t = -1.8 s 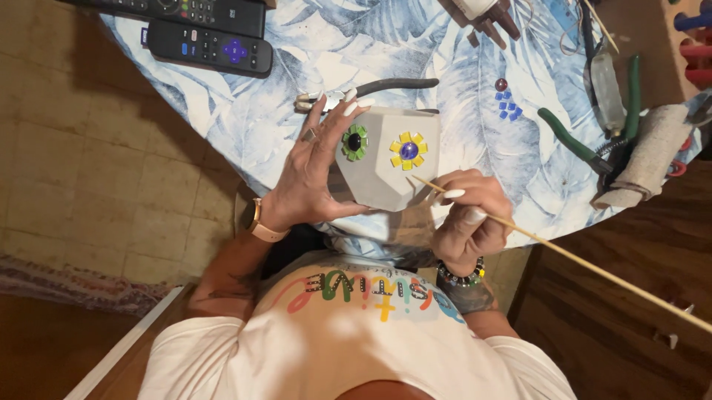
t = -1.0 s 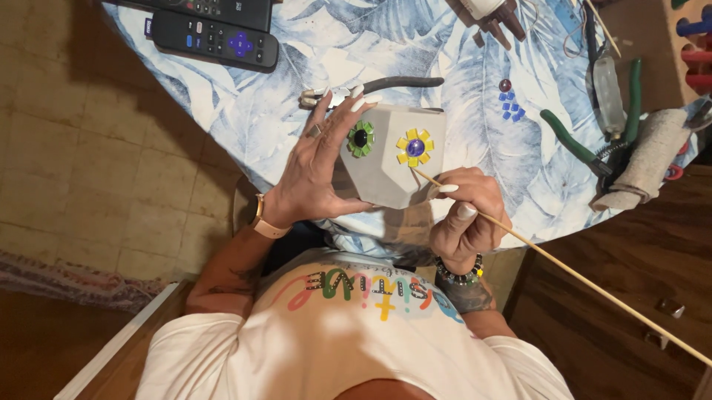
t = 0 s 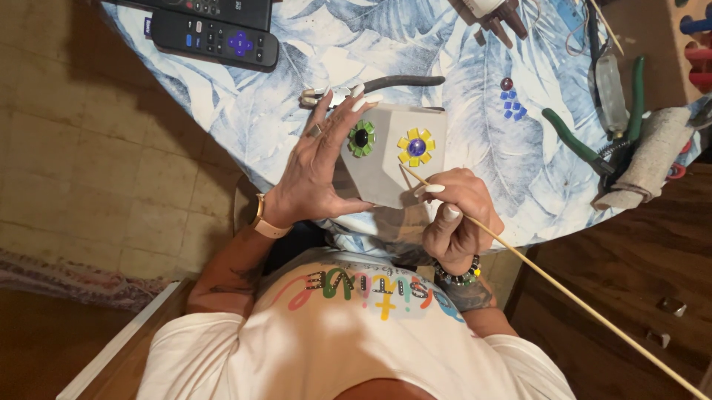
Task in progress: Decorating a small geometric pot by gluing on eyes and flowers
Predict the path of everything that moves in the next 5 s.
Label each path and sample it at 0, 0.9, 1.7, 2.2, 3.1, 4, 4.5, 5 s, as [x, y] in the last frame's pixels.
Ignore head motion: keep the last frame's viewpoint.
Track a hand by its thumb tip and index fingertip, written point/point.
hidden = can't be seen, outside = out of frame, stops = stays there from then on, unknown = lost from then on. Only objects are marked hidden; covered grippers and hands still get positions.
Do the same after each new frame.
long wooden skewer: [554, 280] [549, 226] [541, 225] [542, 198] [537, 196] [537, 201] [550, 185] [552, 235]
left hand: [387, 203]/[365, 106] [385, 206]/[357, 112] [383, 206]/[359, 115] [381, 207]/[360, 116] [382, 205]/[359, 116] [389, 209]/[353, 118] [389, 205]/[356, 116] [386, 204]/[361, 109]
right hand: [453, 207]/[430, 189] [443, 189]/[427, 173] [440, 186]/[425, 173] [460, 174]/[436, 162] [450, 170]/[431, 160] [449, 171]/[437, 161] [507, 172]/[482, 170] [475, 199]/[453, 190]

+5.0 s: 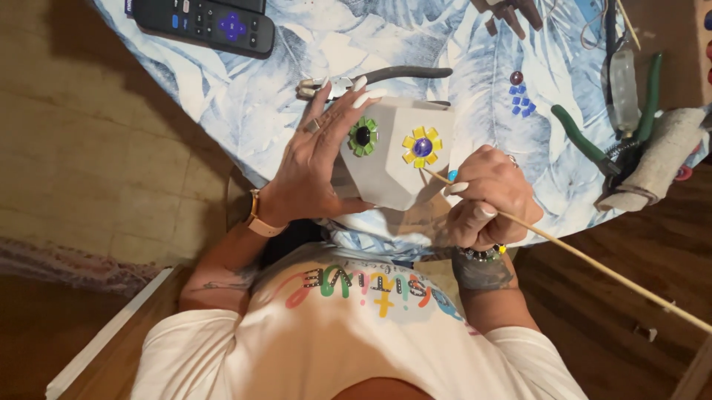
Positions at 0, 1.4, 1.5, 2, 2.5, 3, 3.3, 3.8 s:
long wooden skewer: [567, 248] [563, 239] [563, 237] [563, 246] [554, 281] [549, 281] [536, 281] [597, 215]
right hand: [486, 207]/[461, 193] [483, 204]/[459, 190] [484, 204]/[459, 191] [484, 209]/[453, 193] [455, 212]/[439, 194] [447, 204]/[436, 190] [451, 209]/[437, 196] [562, 213]/[511, 200]

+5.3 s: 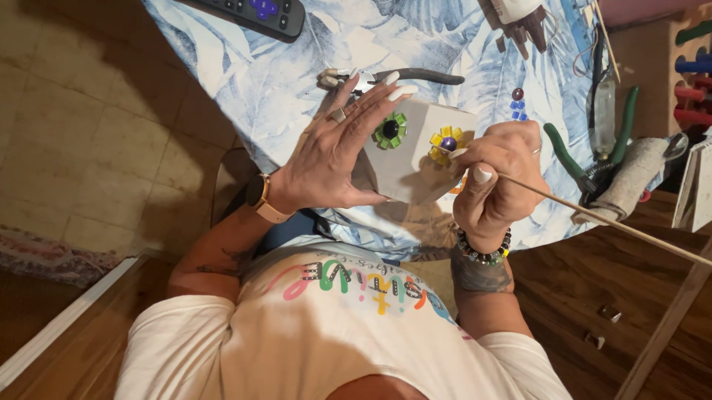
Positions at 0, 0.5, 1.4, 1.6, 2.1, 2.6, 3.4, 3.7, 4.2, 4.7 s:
long wooden skewer: [581, 208] [582, 219] [606, 196] [601, 191] [608, 182] [630, 177] [605, 172] [602, 179] stops
left hand: [404, 200]/[395, 100] [402, 197]/[395, 100] [406, 207]/[412, 108] [405, 206]/[408, 107] [407, 199]/[407, 101] [409, 192]/[404, 100] stops
right hand: [488, 170]/[462, 159] [511, 188]/[481, 171] [572, 201]/[527, 195] [566, 192]/[520, 187] [549, 169]/[515, 164] [599, 188]/[554, 177] [529, 146]/[491, 143] [520, 147]/[482, 144] [513, 147]/[477, 144] [530, 153]/[490, 148]

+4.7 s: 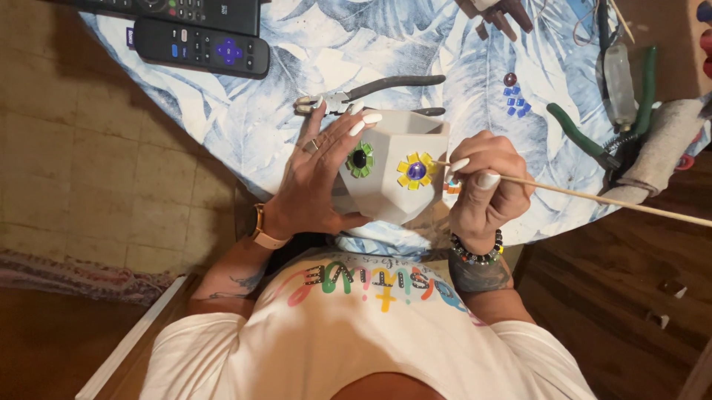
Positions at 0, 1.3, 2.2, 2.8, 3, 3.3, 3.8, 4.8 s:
long wooden skewer: [573, 192] [563, 205] [570, 197] [571, 214] [570, 213] [579, 200] [602, 223] [567, 296]
left hand: [388, 209]/[363, 127] [386, 210]/[361, 128] [390, 211]/[363, 128] [391, 211]/[364, 128] [389, 209]/[364, 127] [391, 214]/[365, 128] [388, 223]/[369, 139] [389, 227]/[372, 135]
right hand: [492, 172]/[457, 167] [477, 178]/[448, 172] [500, 180]/[465, 176] [485, 186]/[455, 179] [487, 185]/[456, 178] [521, 188]/[481, 181] [536, 205]/[507, 198] [466, 235]/[441, 219]

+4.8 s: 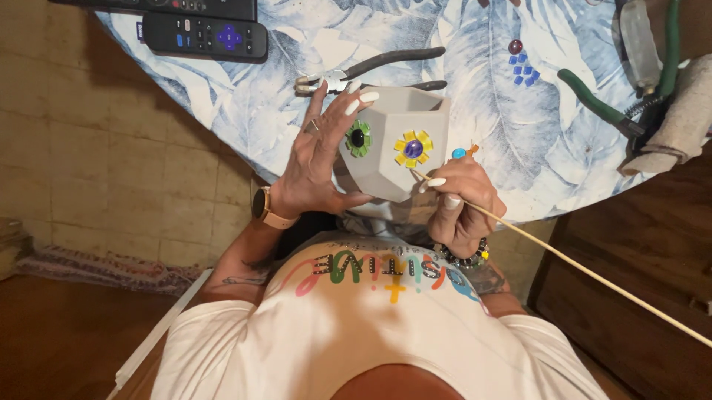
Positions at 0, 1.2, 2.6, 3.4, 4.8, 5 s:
long wooden skewer: [562, 257] [570, 225] [543, 279] [542, 265] [541, 251] [541, 252]
right hand: [456, 200]/[434, 187] [487, 189]/[458, 178] [435, 200]/[415, 187] [439, 197]/[418, 181] [439, 192]/[426, 178] [440, 191]/[427, 179]

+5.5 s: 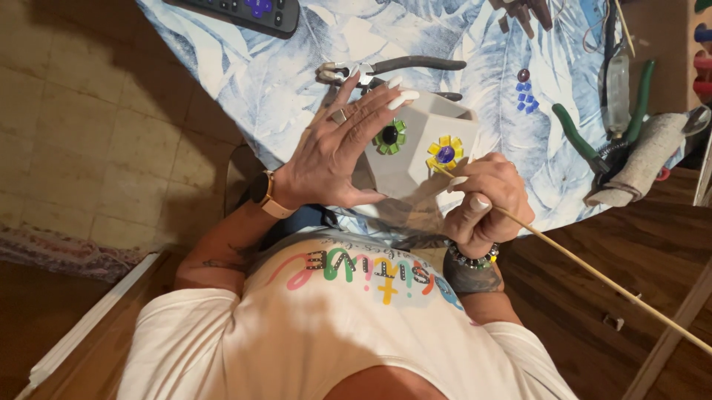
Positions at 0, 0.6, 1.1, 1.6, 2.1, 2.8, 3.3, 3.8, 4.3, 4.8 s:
long wooden skewer: [572, 256] [571, 251] [569, 253] [582, 238] [577, 237] [571, 238] [590, 227] [620, 195] [619, 181] [593, 123]
right hand: [483, 199]/[463, 185] [482, 197]/[464, 183] [480, 195]/[464, 183] [516, 200]/[478, 194] [505, 192]/[470, 178] [488, 186]/[461, 174] [547, 198]/[516, 187] [578, 187]/[545, 182] [586, 179]/[557, 171] [572, 186]/[579, 162]

